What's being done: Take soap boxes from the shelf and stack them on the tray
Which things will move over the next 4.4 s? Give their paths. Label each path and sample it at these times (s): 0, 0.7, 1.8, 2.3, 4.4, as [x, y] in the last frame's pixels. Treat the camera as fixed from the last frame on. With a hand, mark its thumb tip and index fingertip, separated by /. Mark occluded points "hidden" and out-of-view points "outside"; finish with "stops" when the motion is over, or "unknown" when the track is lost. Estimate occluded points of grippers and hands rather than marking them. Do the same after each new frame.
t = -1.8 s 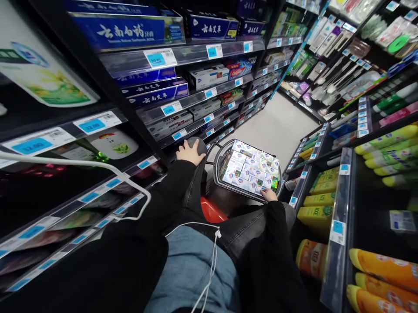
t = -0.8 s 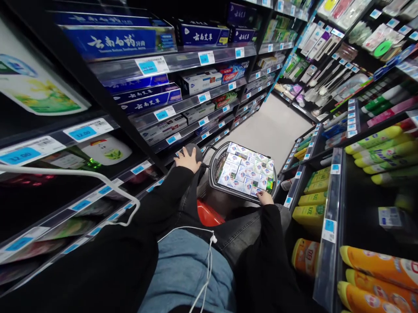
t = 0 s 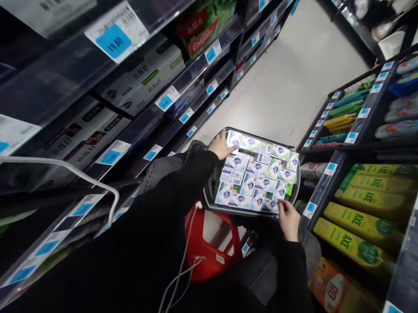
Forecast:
white and green soap box with barcode: hidden hidden [266, 151] [265, 153] [226, 133]
left hand: [233, 146]/[221, 130] [238, 156]/[228, 134] [239, 155]/[228, 133] [241, 156]/[238, 140] [221, 116]/[229, 124]
right hand: [279, 204]/[277, 202] [248, 152]/[252, 140] [256, 154]/[267, 145] [267, 154]/[270, 148] [262, 158]/[265, 166]

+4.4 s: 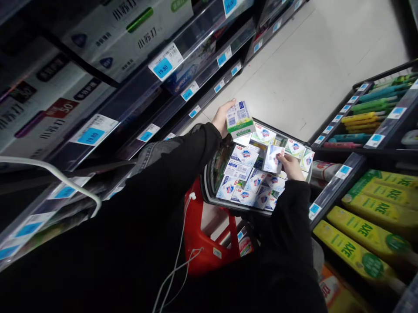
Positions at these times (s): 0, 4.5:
white and green soap box with barcode: [239, 118] [235, 133]
white and blue soap box: [274, 159] [252, 132]
left hand: [237, 94]/[244, 106] [240, 105]/[237, 122]
right hand: [275, 153]/[276, 162] [310, 159]/[308, 155]

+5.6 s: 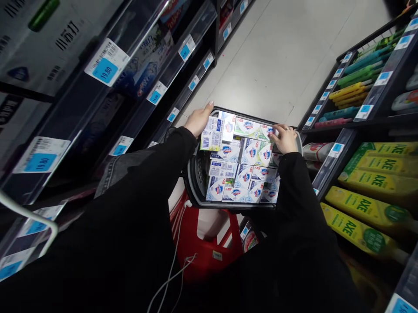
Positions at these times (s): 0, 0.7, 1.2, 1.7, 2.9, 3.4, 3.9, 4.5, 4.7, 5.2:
white and green soap box with barcode: [211, 134] [210, 132] [210, 135] hidden [228, 219] [226, 204] [230, 206] [227, 214] stops
right hand: [270, 133]/[270, 127] [227, 125]/[230, 118] [224, 125]/[228, 115] [246, 169]/[243, 151] [231, 235]/[230, 209] [229, 224]/[232, 199] [234, 223]/[236, 198] [235, 216]/[237, 207] [235, 218]/[240, 208] [236, 215]/[240, 206]

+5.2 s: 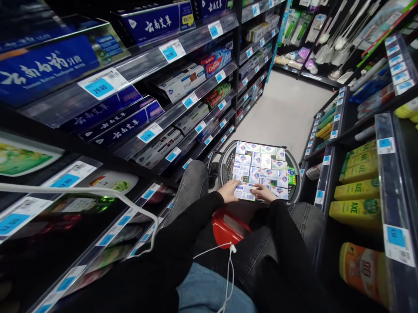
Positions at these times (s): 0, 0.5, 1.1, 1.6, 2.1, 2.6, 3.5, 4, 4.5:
white and green soap box with barcode: [245, 191] [244, 192] [245, 193] [245, 193] [245, 193] [242, 160] [239, 158] [243, 162] [240, 158]
left hand: [237, 199]/[241, 186] [237, 200]/[242, 187] [237, 202]/[242, 188] [237, 202]/[242, 188] [238, 202]/[242, 189] [249, 174]/[251, 162] [234, 166]/[236, 154] [236, 169]/[239, 158] [239, 167]/[233, 156]
right hand: [249, 191]/[252, 188] [248, 192]/[251, 189] [250, 194]/[251, 190] [249, 194]/[252, 191] [249, 194]/[251, 191] [276, 176]/[276, 178] [270, 175]/[269, 176] stops

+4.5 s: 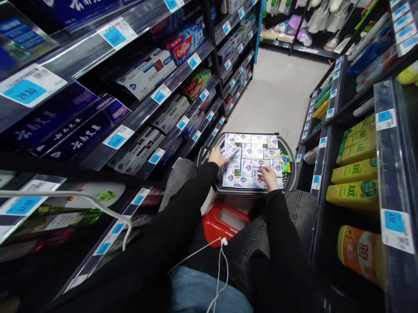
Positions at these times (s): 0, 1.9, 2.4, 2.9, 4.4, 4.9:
white and green Safeguard soap box: hidden outside [334, 156] [257, 150] [243, 151] [243, 151]
white and green Safeguard soap box: hidden hidden hidden hidden outside [370, 169]
left hand: [229, 161]/[222, 151] [217, 167]/[217, 168] [220, 172]/[221, 170] [225, 162]/[222, 150] [220, 152]/[217, 149] [220, 160]/[218, 155]
right hand: [259, 168]/[259, 168] outside unknown

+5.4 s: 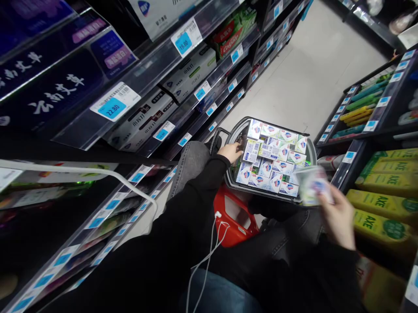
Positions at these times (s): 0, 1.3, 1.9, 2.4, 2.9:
white and green Safeguard soap box: [314, 186] [249, 168] [251, 164] stops
left hand: [242, 152]/[240, 145] [246, 167]/[241, 169] [233, 166]/[226, 165] [229, 161]/[222, 162] [241, 166]/[234, 165]
right hand: [303, 185]/[307, 178] [253, 166]/[258, 163] outside unknown

